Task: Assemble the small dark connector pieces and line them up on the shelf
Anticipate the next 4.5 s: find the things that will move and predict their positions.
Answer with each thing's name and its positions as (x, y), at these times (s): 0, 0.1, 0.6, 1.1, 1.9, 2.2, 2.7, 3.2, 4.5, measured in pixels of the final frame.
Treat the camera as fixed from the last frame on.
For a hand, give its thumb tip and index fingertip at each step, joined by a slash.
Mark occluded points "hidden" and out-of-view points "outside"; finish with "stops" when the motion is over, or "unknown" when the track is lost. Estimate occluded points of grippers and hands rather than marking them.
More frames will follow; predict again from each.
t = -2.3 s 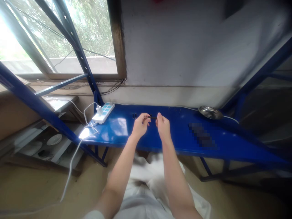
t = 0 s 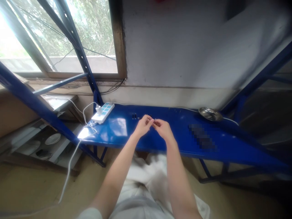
small dark connector: (152, 121) (154, 121) (163, 114) (160, 113) stops
left hand: (153, 120)/(152, 121) (151, 119)/(151, 120) (142, 123)/(142, 125) (142, 123)/(143, 126) (142, 123)/(143, 126) (142, 123)/(143, 126) (142, 123)/(142, 127) (142, 123)/(143, 127) (147, 118)/(147, 116)
right hand: (151, 123)/(152, 126) (152, 122)/(154, 124) (160, 115)/(161, 117) (160, 114)/(160, 115) (161, 116)/(160, 115) (161, 118)/(162, 116) (151, 120)/(153, 118) (150, 120)/(151, 119) unknown

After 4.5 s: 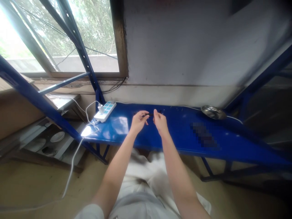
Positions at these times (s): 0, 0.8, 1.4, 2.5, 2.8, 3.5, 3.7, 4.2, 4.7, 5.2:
small dark connector: (150, 116) (149, 115) (144, 114) (152, 115) (157, 113) (161, 113) stops
left hand: (148, 116)/(148, 114) (146, 111)/(145, 121) (144, 109)/(143, 115) (151, 115)/(151, 115) (146, 116)/(147, 116) (143, 122)/(144, 125) (143, 122)/(144, 124) (143, 123)/(144, 124) (143, 123)/(144, 123) (150, 117)/(148, 110)

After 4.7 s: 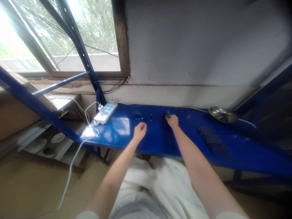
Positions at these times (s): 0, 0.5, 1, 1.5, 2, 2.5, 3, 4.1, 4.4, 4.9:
small dark connector: (151, 117) (152, 117) (152, 117) (156, 115) (153, 114) (149, 114) (152, 115) (161, 118) (169, 120) (165, 119)
left hand: (146, 126)/(147, 126) (153, 120)/(150, 112) (150, 116)/(152, 115) (153, 113)/(155, 112) (150, 110)/(150, 115) (149, 109)/(148, 116) (150, 110)/(148, 118) (147, 119)/(147, 121) (144, 124)/(145, 126) (144, 125)/(145, 128)

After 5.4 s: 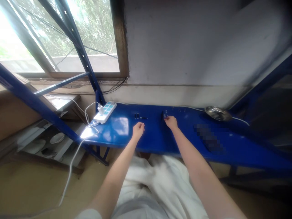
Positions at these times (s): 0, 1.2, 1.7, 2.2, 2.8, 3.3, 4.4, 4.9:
small dark connector: (144, 118) (146, 118) (150, 118) (154, 119) (150, 119) (145, 120) (143, 116) (147, 122)
left hand: (143, 124)/(144, 128) (146, 122)/(148, 119) (148, 117)/(149, 116) (151, 119)/(151, 117) (147, 116)/(147, 123) (145, 115)/(146, 124) (145, 118)/(144, 117) (150, 123)/(148, 123)
right hand: (165, 119)/(165, 120) (165, 121)/(165, 120) (161, 119)/(160, 120) (160, 112)/(157, 121) (156, 115)/(155, 124) (155, 116)/(155, 124) (150, 122)/(149, 121) (167, 122)/(167, 122)

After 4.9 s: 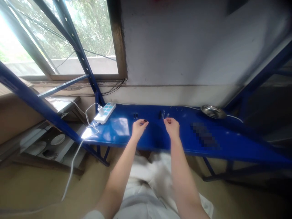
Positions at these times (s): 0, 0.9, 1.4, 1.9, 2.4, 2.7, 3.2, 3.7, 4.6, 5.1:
small dark connector: (145, 121) (155, 120) (159, 119) stops
small dark connector: (137, 116) (137, 116) (137, 116) (137, 116) (137, 116) (137, 115) (137, 115) (149, 116) (148, 116) (145, 116)
left hand: (148, 122)/(147, 122) (157, 121)/(156, 122) (161, 120)/(160, 121) (161, 122)/(159, 122) (148, 121)/(146, 115) (141, 119)/(136, 111) (137, 118)/(139, 114) (147, 115)/(147, 114) (145, 113)/(145, 120) (145, 115)/(145, 114)
right hand: (165, 120)/(165, 120) (164, 121)/(164, 121) (165, 121)/(164, 122) (165, 121)/(164, 122) (164, 122)/(165, 122) (165, 120)/(166, 120) (157, 118)/(157, 119) (156, 111)/(153, 120) (152, 111)/(151, 121) (148, 113)/(148, 118)

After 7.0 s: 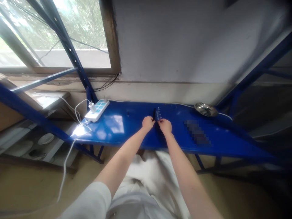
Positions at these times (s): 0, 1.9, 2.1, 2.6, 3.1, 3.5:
small dark connector: (128, 113) (140, 109) (140, 109) (134, 109) (136, 107) (140, 104)
left hand: (155, 121)/(153, 123) (137, 108)/(135, 108) (137, 108)/(135, 109) (133, 105)/(132, 111) (138, 109)/(137, 107) (145, 105)/(142, 105)
right hand: (159, 121)/(159, 122) (145, 105)/(141, 113) (144, 105)/(144, 115) (142, 109)/(141, 111) (141, 112)/(141, 111) (156, 110)/(157, 110)

